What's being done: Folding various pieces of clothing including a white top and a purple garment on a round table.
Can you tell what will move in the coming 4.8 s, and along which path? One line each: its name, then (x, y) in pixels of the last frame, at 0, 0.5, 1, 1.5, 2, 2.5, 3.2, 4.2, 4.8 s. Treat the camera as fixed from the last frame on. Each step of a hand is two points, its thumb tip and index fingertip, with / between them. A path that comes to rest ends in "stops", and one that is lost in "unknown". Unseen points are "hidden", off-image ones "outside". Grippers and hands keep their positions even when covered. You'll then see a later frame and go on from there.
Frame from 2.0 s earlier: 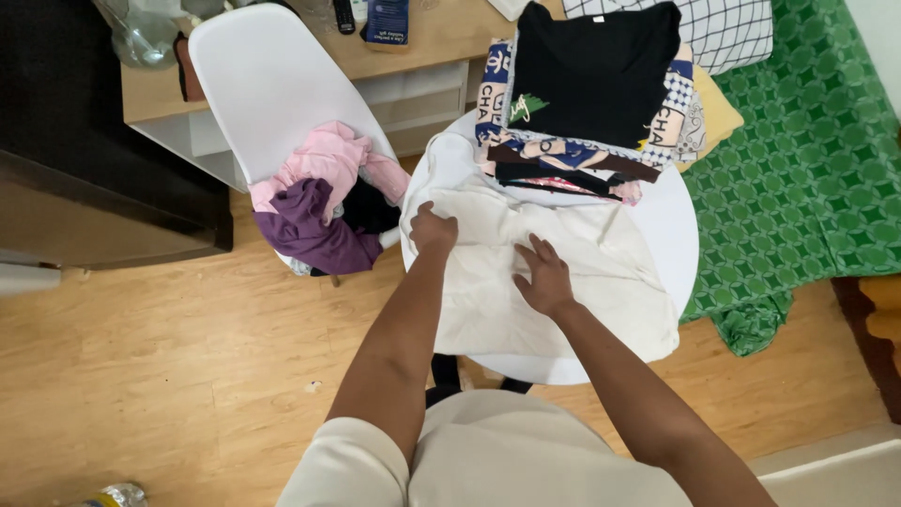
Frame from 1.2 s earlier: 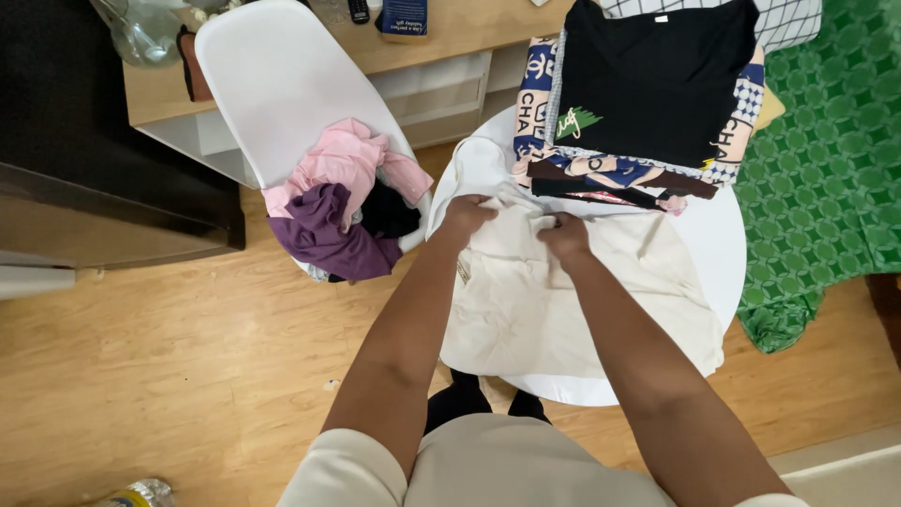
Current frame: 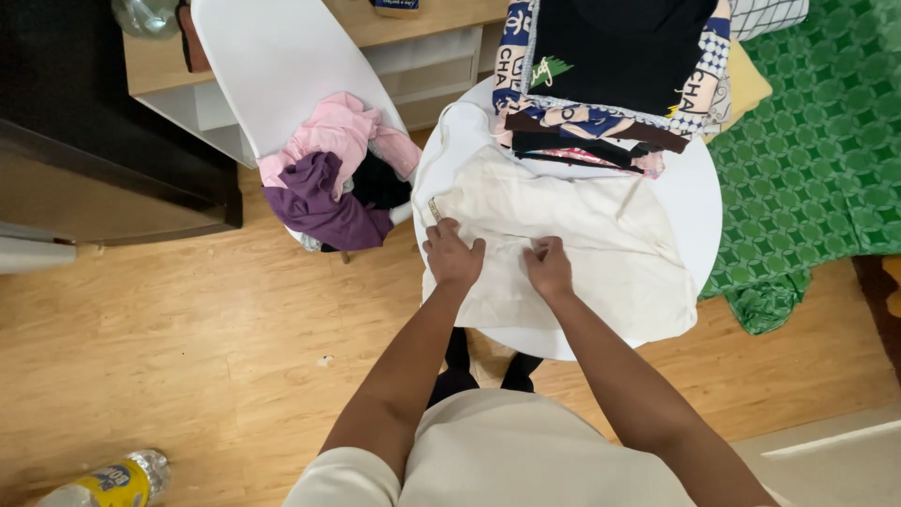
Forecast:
white top with gold trim: (556, 246) (560, 252) (565, 249) (574, 237) (568, 238) (569, 245) (576, 240) (574, 246) (554, 241)
left hand: (481, 244)/(454, 222) (478, 245)/(477, 210) (500, 270)/(493, 227) (508, 228)/(510, 193) (531, 185)/(550, 164) (525, 210)/(532, 203) (526, 185)/(533, 164) (552, 234)/(570, 220) (476, 262)/(471, 261)
right hand: (526, 251)/(539, 240) (521, 264)/(528, 226) (509, 282)/(517, 240) (522, 240)/(524, 206) (561, 191)/(552, 171) (579, 203)/(583, 186) (636, 202)/(632, 194) (682, 234)/(667, 223) (678, 231)/(671, 230)

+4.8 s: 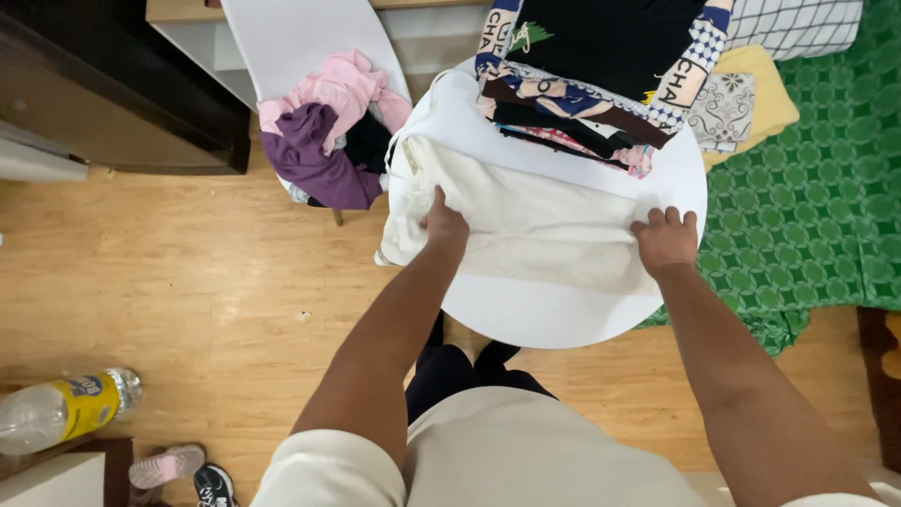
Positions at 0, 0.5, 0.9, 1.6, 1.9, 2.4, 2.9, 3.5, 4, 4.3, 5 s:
white top with gold trim: (521, 223) (518, 212) (503, 215) (521, 239) (512, 226) (499, 216) (498, 225) (495, 215) (494, 213) (496, 214) (505, 224)
left hand: (441, 231)/(437, 230) (437, 260)/(432, 259) (469, 231)/(442, 224) (442, 161)/(416, 169) (421, 144)/(421, 135) (421, 157)/(415, 145) (427, 234)/(414, 211) (443, 219)/(425, 208) (426, 221)/(404, 175) (437, 231)/(439, 227) (424, 212)/(414, 217)
right hand: (645, 233)/(640, 231) (661, 221)/(650, 216) (544, 219)/(558, 207) (460, 216)/(498, 184) (464, 220)/(505, 182) (437, 253)/(458, 217) (402, 281)/(446, 227) (406, 256)/(453, 222) (453, 259)/(447, 234) (467, 255)/(460, 243) (452, 217)/(464, 182)

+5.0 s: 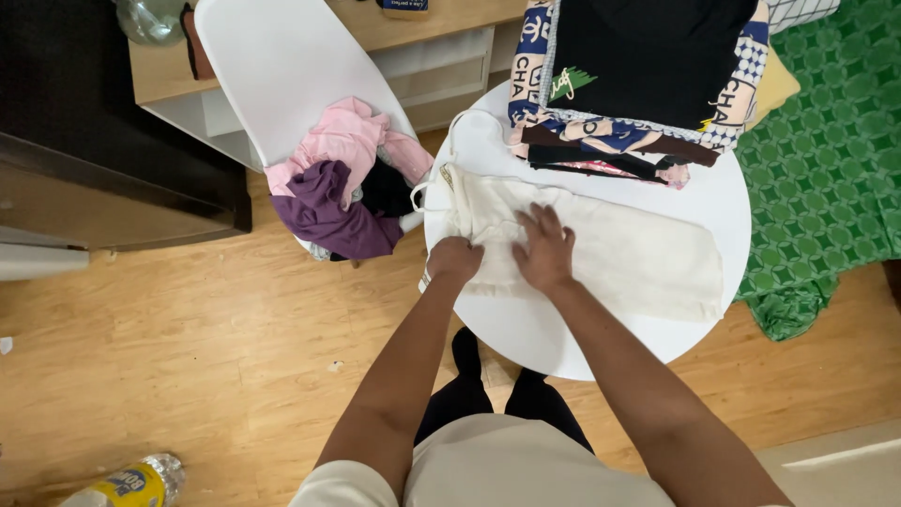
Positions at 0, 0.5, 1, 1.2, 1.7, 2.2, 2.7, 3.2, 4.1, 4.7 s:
white top with gold trim: (574, 246) (582, 251) (575, 244) (575, 244) (554, 240) (580, 241) (602, 233) (607, 237) (639, 247) (607, 246)
left hand: (480, 247)/(469, 254) (503, 251)/(499, 228) (540, 267)/(534, 218) (539, 263)/(533, 214) (659, 286)/(685, 260) (716, 233)/(724, 214) (735, 264)/(757, 248) (731, 324)/(746, 278) (650, 218)/(675, 220) (581, 251)/(569, 234)
right hand: (514, 249)/(520, 210) (521, 264)/(541, 218) (618, 256)/(646, 230) (670, 261)/(707, 237) (693, 252)/(700, 246) (710, 248)/(687, 252) (738, 218)/(718, 216) (723, 245)/(753, 239) (723, 242)/(731, 220) (628, 277)/(642, 244)

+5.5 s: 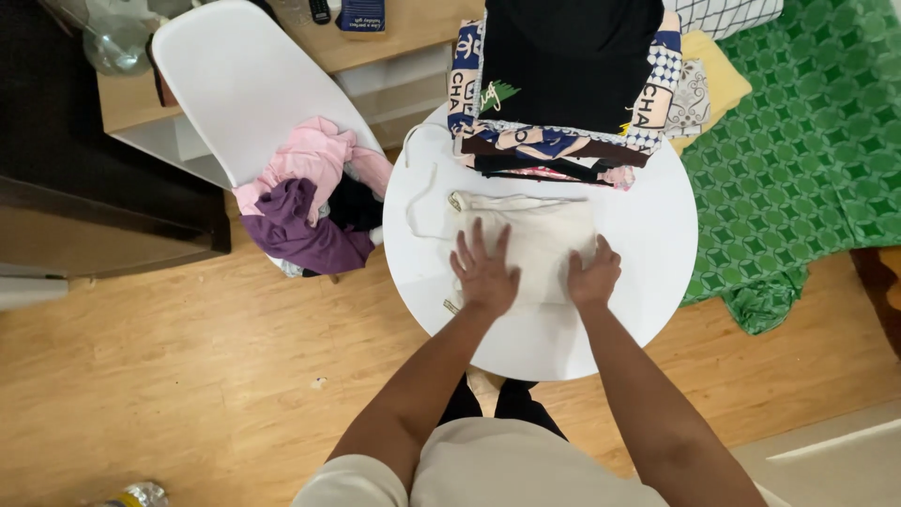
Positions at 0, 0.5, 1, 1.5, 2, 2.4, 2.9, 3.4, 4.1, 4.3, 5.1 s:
white top with gold trim: (524, 251) (490, 235) (505, 251) (566, 252) (587, 266) (603, 125) (572, 94) (574, 95) (575, 104) stops
left hand: (512, 269)/(494, 225) (508, 219)/(485, 216) (492, 205)/(493, 215) (511, 203)/(539, 215) (478, 230)/(526, 228) (505, 122)/(508, 96) (488, 76)/(440, 46) (571, 85)/(571, 48) (562, 108)/(542, 64) (565, 109)/(545, 63) (567, 109)/(554, 63)
right hand: (571, 255)/(596, 238) (478, 235)/(488, 203) (518, 225)/(544, 185) (648, 236)/(618, 218) (643, 250)/(644, 194) (682, 128)/(719, 43) (644, 97)/(703, 23) (580, 82)/(580, 50) (568, 103)/(597, 61) (572, 103)/(605, 59) (577, 99)/(607, 58)

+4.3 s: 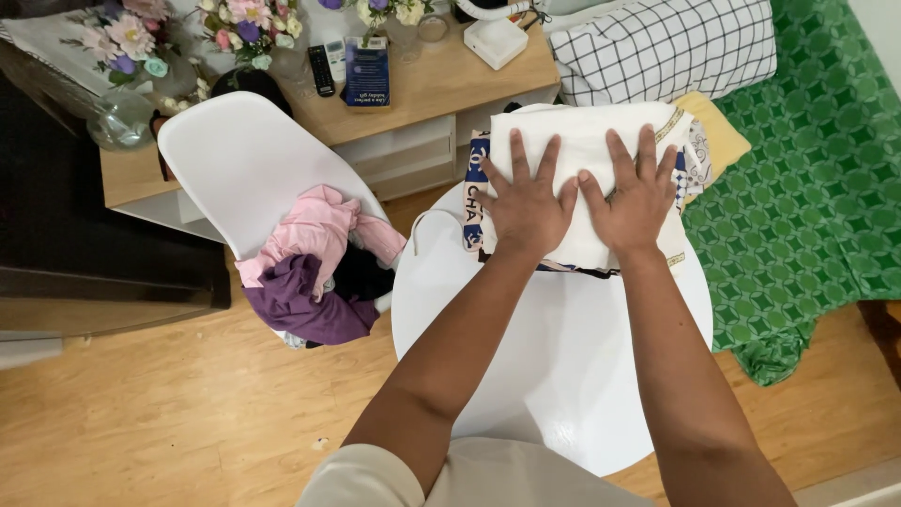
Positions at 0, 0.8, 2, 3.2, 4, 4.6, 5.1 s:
purple garment: (303, 303) (303, 303) (303, 303) (303, 303) (302, 282) (283, 289) (303, 294)
left hand: (575, 183)/(553, 139) (578, 184)/(562, 140) (432, 328)/(420, 294) (330, 298)/(315, 274) (318, 276)/(299, 246) (328, 285)/(317, 273) (345, 281)/(338, 275)
right hand: (580, 176)/(611, 135) (587, 175)/(615, 137) (439, 327)/(425, 294) (333, 297)/(320, 272) (322, 268)/(309, 243) (306, 288)/(293, 279) (353, 300)/(350, 269)

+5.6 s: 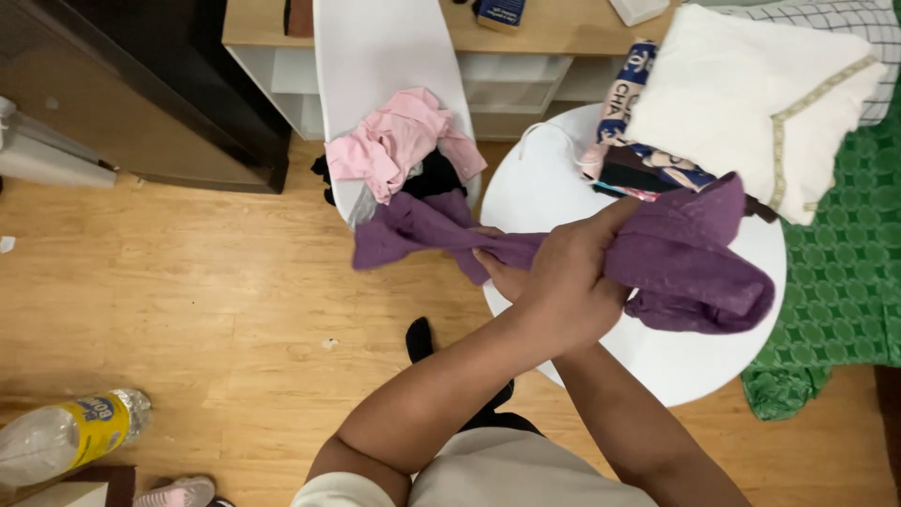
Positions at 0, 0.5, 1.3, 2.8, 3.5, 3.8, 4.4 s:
purple garment: (591, 253) (608, 248) (641, 235) (577, 268) (572, 268) (576, 277) (570, 279)
left hand: (613, 261)/(645, 198) (650, 255)/(633, 178) (731, 194)/(745, 186) (579, 252)/(541, 221) (564, 253)/(572, 252) (587, 331)/(593, 327) (587, 255)/(582, 248)
right hand: (485, 251)/(479, 234) (671, 212)/(651, 194) (716, 243)/(695, 225) (651, 281)/(661, 268) (607, 290)/(604, 285) (588, 296)/(608, 277) (610, 286)/(628, 266)

